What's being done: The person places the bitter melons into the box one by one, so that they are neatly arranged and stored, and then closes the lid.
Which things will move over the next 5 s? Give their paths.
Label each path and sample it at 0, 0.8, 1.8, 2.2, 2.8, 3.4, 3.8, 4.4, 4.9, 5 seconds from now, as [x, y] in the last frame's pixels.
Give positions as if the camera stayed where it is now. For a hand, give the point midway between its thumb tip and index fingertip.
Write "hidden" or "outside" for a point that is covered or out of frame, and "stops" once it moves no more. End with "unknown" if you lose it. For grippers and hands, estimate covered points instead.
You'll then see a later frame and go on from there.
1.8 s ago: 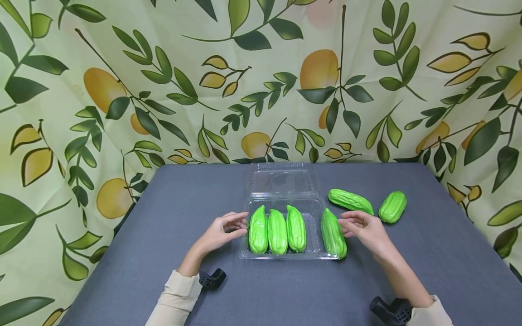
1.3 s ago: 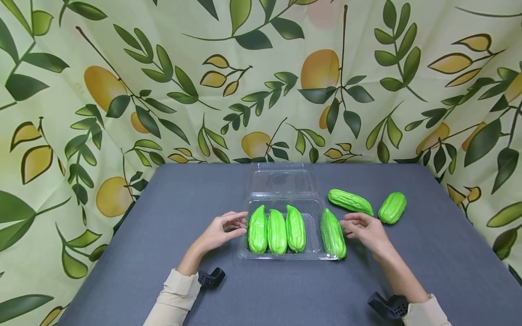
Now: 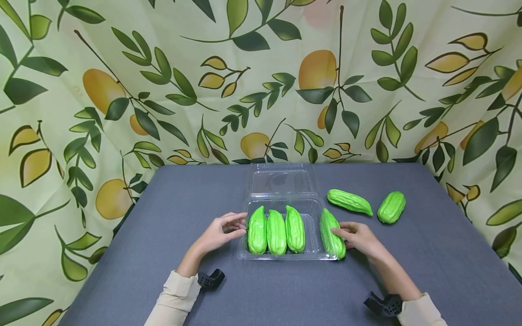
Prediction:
green bitter melon: [332, 234] [331, 235] [336, 232] [342, 226] [339, 222] [328, 221] [320, 222] [314, 223] stops
right hand: [340, 229] [337, 230] [341, 225] [346, 217] [345, 212] [333, 211] [324, 212] [318, 213] [315, 217] [314, 218]

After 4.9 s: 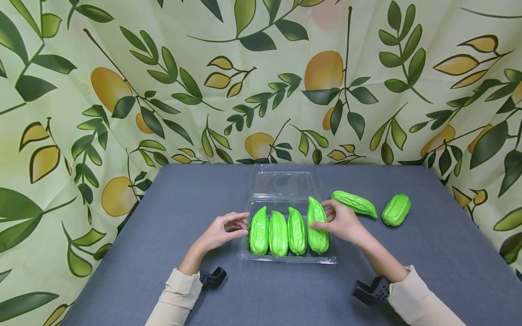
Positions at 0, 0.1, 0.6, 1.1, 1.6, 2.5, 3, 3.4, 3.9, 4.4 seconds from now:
right hand: [319, 219] [318, 219] [318, 221] [319, 218] [320, 219] [342, 213] [371, 205] [399, 205] [414, 209] [420, 209]

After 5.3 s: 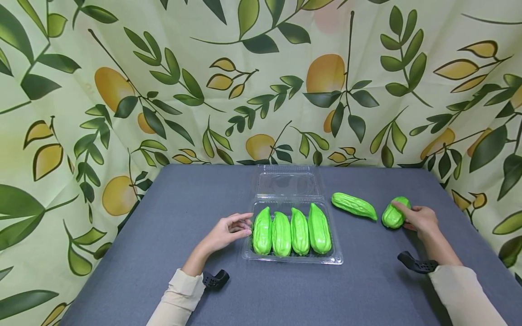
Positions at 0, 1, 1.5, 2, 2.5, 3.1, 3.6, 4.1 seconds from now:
green bitter melon: [396, 213] [396, 210] [394, 208] [389, 204] [382, 204] [368, 208] [354, 214] [342, 221]
right hand: [412, 208] [412, 206] [411, 203] [403, 199] [395, 198] [379, 201] [365, 207] [353, 211]

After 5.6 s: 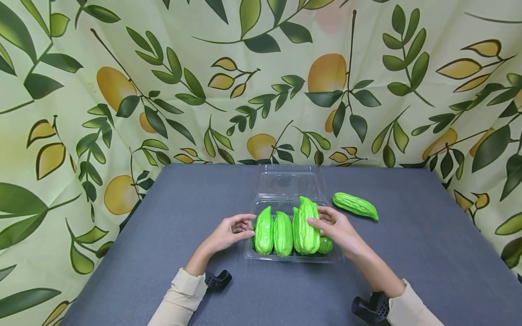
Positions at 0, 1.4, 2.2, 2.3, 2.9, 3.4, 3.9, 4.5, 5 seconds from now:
green bitter melon: [308, 226] [282, 229] [273, 227] stops
right hand: [315, 215] [286, 219] [279, 218] [278, 218] [281, 219] [294, 215] [313, 206] [332, 200] [346, 195]

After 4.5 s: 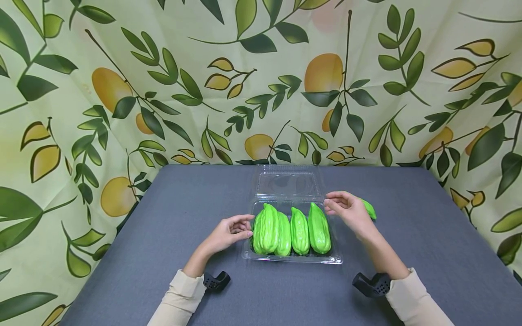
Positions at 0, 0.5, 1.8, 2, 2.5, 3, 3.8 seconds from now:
right hand: [330, 199] [344, 194] [361, 188] [360, 190] [354, 196] stops

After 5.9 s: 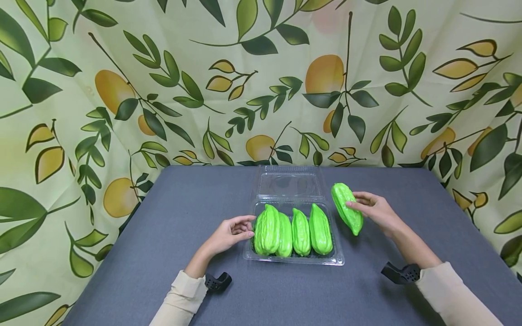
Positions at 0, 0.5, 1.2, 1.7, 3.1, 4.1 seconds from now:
green bitter melon: [347, 207] [344, 207] [334, 211] [329, 212] [310, 219] [298, 226]
right hand: [354, 198] [351, 198] [340, 202] [336, 203] [317, 208] [303, 216]

